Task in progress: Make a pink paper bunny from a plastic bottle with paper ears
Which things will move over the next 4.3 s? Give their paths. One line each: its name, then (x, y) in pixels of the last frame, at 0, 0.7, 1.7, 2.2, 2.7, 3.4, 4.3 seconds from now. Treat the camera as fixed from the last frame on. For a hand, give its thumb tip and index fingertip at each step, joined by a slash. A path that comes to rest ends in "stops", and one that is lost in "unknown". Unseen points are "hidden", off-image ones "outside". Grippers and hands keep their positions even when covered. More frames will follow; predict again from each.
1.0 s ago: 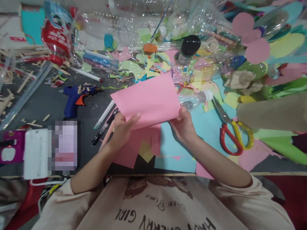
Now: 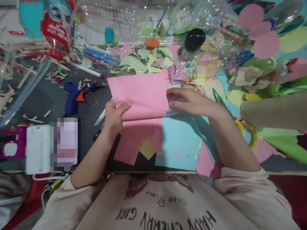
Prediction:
pink paper wrapper sheet: (140, 96) (139, 96) (140, 97) (140, 98) (139, 97) (143, 99) (145, 105)
right hand: (166, 104)/(159, 98) (164, 107)/(158, 99) (162, 108)/(153, 105) (160, 117)/(156, 107) (158, 112)/(164, 108) (161, 101)/(168, 105) (161, 101)/(177, 107)

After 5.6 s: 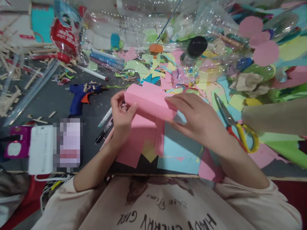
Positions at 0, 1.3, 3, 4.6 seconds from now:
pink paper wrapper sheet: (150, 102) (159, 119) (179, 98) hidden
clear plastic bottle with white cap: (159, 107) (159, 130) (179, 111) hidden
blue hot glue gun: (82, 94) (82, 94) (82, 91) (131, 102)
left hand: (136, 104)/(125, 94) (155, 115)/(157, 111) (96, 100)/(74, 99) (130, 114)/(123, 106)
right hand: (169, 117)/(160, 106) (162, 119)/(153, 113) (183, 99)/(172, 99) unknown

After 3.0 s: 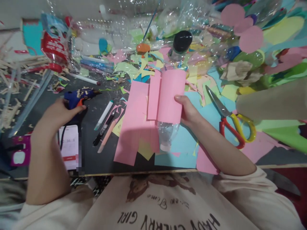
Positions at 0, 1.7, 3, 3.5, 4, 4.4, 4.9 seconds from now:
pink paper wrapper sheet: (169, 96) hidden (176, 92) (174, 93) (174, 93) (173, 94) (171, 101)
clear plastic bottle with white cap: (170, 109) hidden (177, 106) (175, 104) (175, 104) (175, 105) (175, 113)
blue hot glue gun: (78, 98) (125, 104) (100, 93) (123, 104) (127, 106) (128, 106) (123, 102)
left hand: (92, 105)/(70, 107) (125, 115)/(118, 108) (112, 106)/(99, 92) (123, 112)/(119, 105) (124, 114)/(122, 105) (123, 114)/(121, 106) (121, 110)/(119, 104)

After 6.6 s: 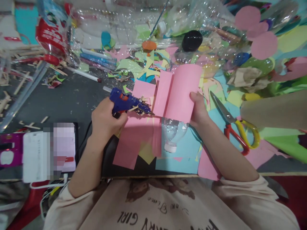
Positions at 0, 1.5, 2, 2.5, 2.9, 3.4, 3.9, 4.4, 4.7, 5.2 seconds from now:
pink paper wrapper sheet: (180, 93) (175, 108) (175, 109) (176, 106) (176, 103) (177, 100) (173, 101) (175, 100) (176, 98) (177, 97)
clear plastic bottle with white cap: (180, 106) (177, 118) (178, 118) (178, 116) (178, 115) (177, 113) (171, 112) (172, 111) (173, 109) (173, 108)
blue hot glue gun: (125, 103) (116, 95) (111, 92) (73, 84) (80, 93) (80, 97) stops
left hand: (121, 112)/(121, 102) (116, 106)/(116, 99) (113, 104)/(113, 101) (92, 97)/(72, 85) (92, 104)/(78, 98) (128, 92)/(141, 94) (133, 97)/(149, 95) (136, 112)/(149, 97) (134, 114)/(146, 100) (137, 118)/(151, 111)
right hand: (188, 92)/(177, 93) (178, 110)/(169, 101) (178, 111)/(170, 102) unknown

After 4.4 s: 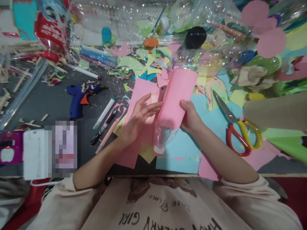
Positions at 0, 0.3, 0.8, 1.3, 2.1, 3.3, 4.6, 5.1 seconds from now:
pink paper wrapper sheet: (177, 99) (178, 97) (179, 96) (179, 96) (175, 100) (170, 107) (170, 113) (169, 113)
clear plastic bottle with white cap: (174, 110) (174, 108) (175, 107) (175, 107) (172, 111) (169, 118) (176, 123) (175, 123)
left hand: (137, 111)/(151, 95) (135, 113)/(147, 99) (137, 117)/(152, 110) (144, 119)/(159, 110) (153, 123)/(163, 106) (152, 129)/(161, 104) (157, 127)/(162, 102) (152, 123)/(155, 98)
right hand: (179, 100)/(168, 99) (182, 97)/(169, 97) (183, 97)/(169, 96) (183, 97)/(170, 95) (178, 101)/(165, 98) (172, 110)/(158, 97) (173, 101)/(164, 111) (171, 103)/(160, 107)

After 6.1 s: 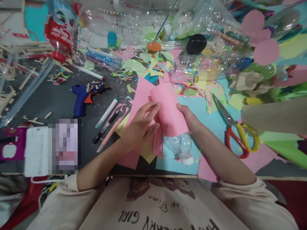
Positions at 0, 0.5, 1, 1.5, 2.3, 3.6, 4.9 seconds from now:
pink paper wrapper sheet: (169, 110) (167, 114) (168, 111) (176, 100) (170, 105) (166, 86) (166, 86)
clear plastic bottle with white cap: (173, 121) (170, 124) (170, 122) (178, 114) (172, 117) (169, 98) (175, 83)
long pink paper offcut: (136, 115) (136, 115) (136, 115) (136, 115) (136, 115) (136, 126) (138, 122)
left hand: (159, 128)/(164, 105) (153, 123)/(153, 94) (160, 129)/(159, 99) (165, 143)/(177, 120) (161, 131)/(169, 110) (151, 115)/(150, 100) (128, 99)/(124, 97)
right hand: (173, 103)/(162, 104) (169, 111)/(161, 102) (173, 106)/(163, 101) (186, 93)/(166, 101) (179, 101)/(166, 98) (158, 136)/(159, 138) (166, 113)/(159, 103)

